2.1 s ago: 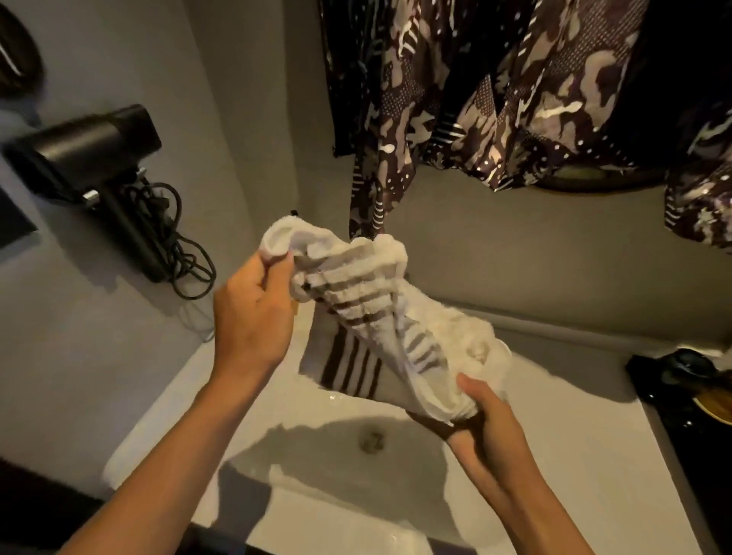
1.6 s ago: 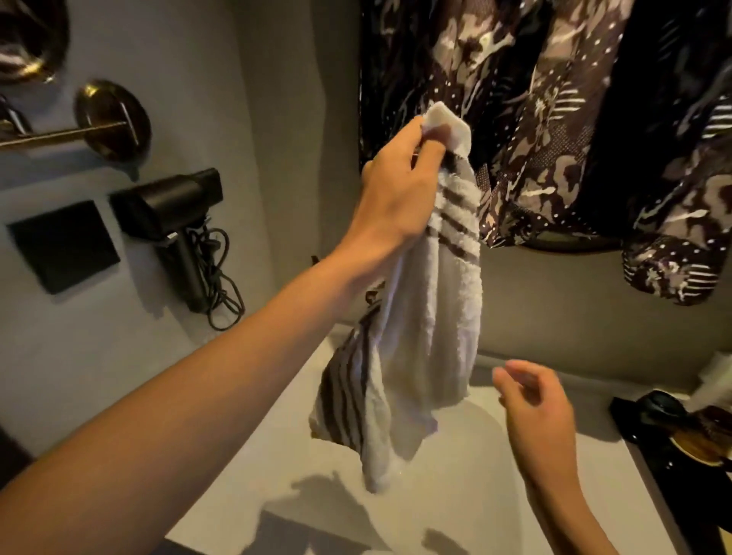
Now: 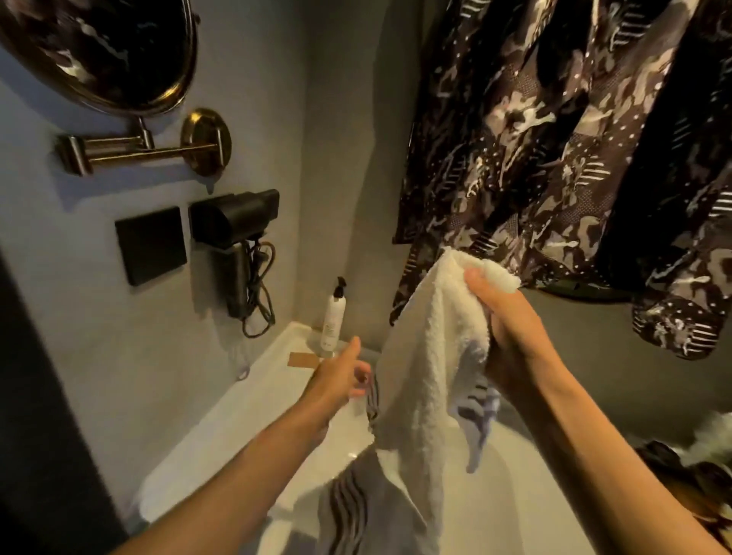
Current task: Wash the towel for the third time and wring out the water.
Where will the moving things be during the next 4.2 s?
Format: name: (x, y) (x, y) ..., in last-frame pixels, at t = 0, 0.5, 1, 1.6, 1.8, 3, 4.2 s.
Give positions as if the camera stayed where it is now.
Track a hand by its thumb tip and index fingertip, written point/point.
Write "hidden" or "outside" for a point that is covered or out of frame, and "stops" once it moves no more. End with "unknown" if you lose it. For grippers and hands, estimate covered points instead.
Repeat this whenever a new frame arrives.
white towel with dark stripes: (423, 400) (450, 403) (426, 417) (417, 396) (438, 373) (442, 397) (427, 351)
left hand: (359, 337)/(376, 372) (403, 386)/(417, 379) (359, 285)/(357, 289) (379, 237)/(381, 246) (370, 207)/(371, 221) (340, 267)/(328, 257) (456, 250)/(470, 222)
right hand: (467, 272)/(450, 269) (523, 254)/(495, 260) (556, 375)/(551, 387) (579, 371)/(581, 419) (659, 316)/(633, 355) (599, 350)/(600, 347) (478, 346)/(452, 349)

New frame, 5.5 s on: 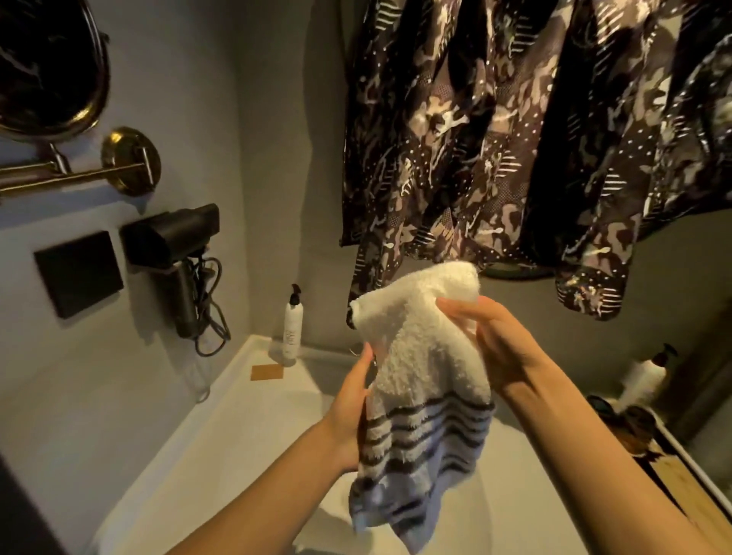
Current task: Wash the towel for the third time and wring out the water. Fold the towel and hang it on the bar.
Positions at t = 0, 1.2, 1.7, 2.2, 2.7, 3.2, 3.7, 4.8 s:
white towel with dark stripes: (423, 389) (508, 466) outside outside outside outside outside outside
left hand: (390, 348)/(434, 374) (481, 427)/(476, 418) unknown
right hand: (433, 308)/(420, 303) (560, 448)/(555, 422) unknown

